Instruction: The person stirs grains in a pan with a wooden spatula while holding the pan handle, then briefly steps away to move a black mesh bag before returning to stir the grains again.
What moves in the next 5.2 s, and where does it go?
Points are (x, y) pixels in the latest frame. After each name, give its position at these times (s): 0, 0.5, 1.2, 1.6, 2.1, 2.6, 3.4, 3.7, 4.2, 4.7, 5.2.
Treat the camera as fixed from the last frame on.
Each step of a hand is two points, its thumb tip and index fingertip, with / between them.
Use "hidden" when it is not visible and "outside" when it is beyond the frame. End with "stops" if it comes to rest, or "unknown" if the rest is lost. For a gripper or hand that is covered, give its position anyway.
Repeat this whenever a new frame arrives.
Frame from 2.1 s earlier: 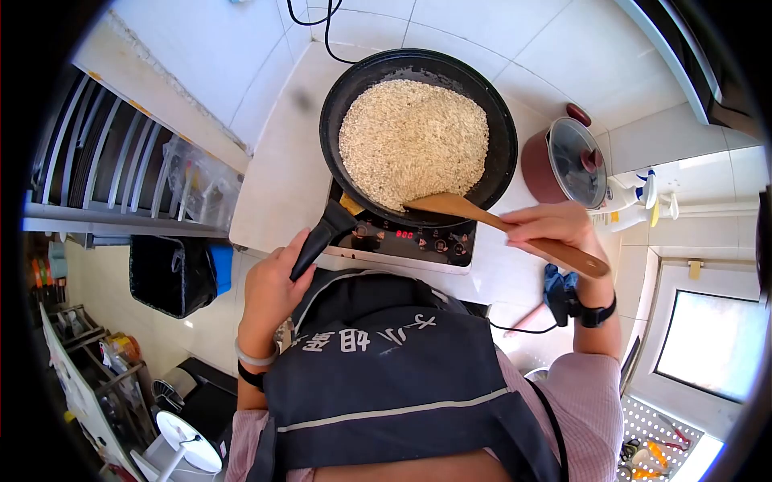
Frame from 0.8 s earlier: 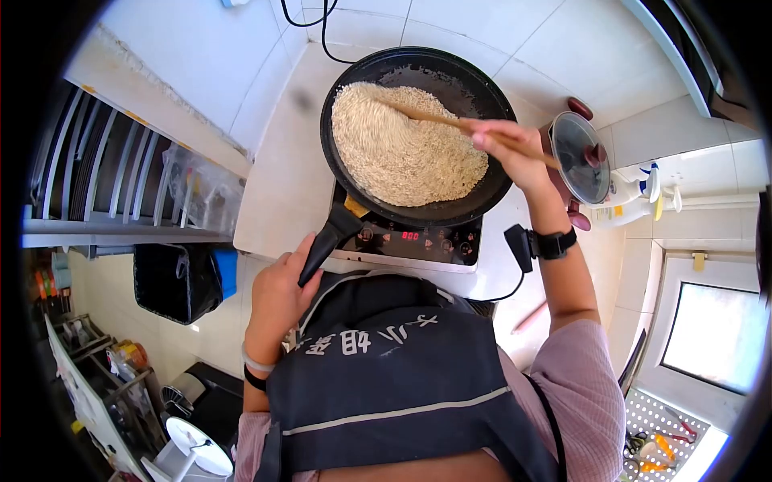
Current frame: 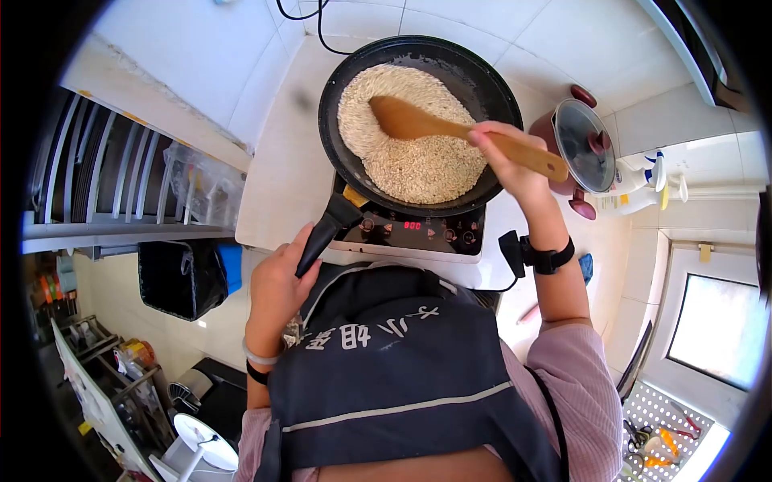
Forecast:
wooden spatula: (464, 133) (492, 113) (427, 136) (489, 223) (534, 132) (511, 108) (453, 192) (484, 121) (465, 183) (545, 126) (484, 94)
black frying pan with grains: (420, 125) (422, 126) (423, 122) (420, 124) (401, 120) (404, 119) (420, 123) (415, 122) stops
right hand: (469, 136)/(470, 128) (502, 132)/(505, 123) (456, 158)/(438, 149) (505, 242)/(502, 233) (544, 132)/(546, 127) (520, 96)/(518, 97) (465, 204)/(462, 193) (490, 125)/(491, 118) (519, 190)/(482, 187) (581, 163)/(566, 146) (502, 98)/(494, 98)

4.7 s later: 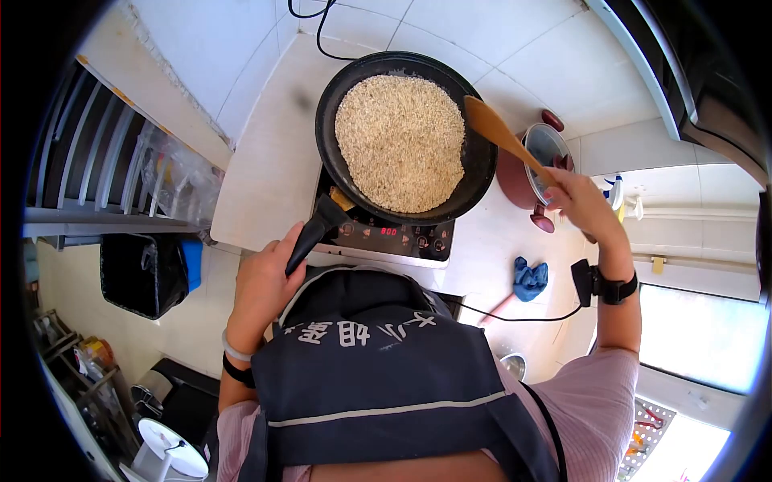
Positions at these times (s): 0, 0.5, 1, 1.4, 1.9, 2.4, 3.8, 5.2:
wooden spatula: (521, 152) (467, 116) (476, 178) (481, 207) (491, 132) (478, 136) (479, 122) (494, 136)
right hand: (549, 187)/(537, 170) (484, 121)/(475, 120) (527, 197)/(511, 181) (527, 218)/(510, 200) (521, 147)/(515, 135) (486, 141)/(482, 148) (506, 145)/(502, 131) (522, 155)/(517, 139)

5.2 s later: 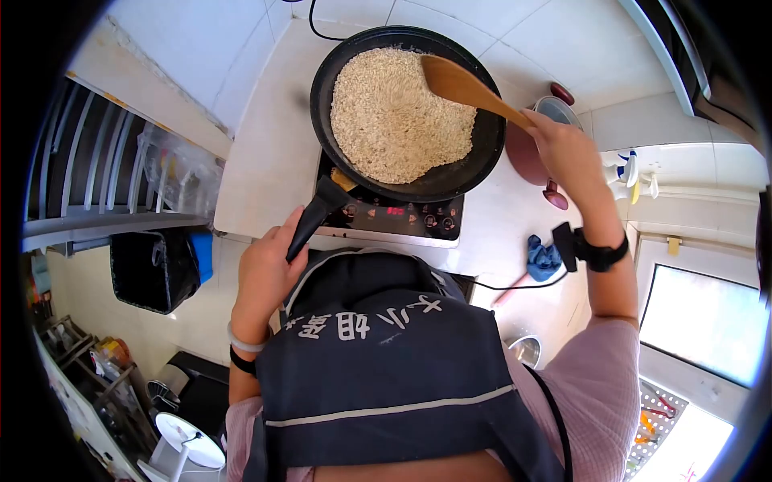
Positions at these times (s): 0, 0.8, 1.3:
wooden spatula: (499, 107) (447, 126) (433, 165)
right hand: (530, 127)/(525, 110) (500, 158)/(478, 128) (481, 187)/(465, 164)

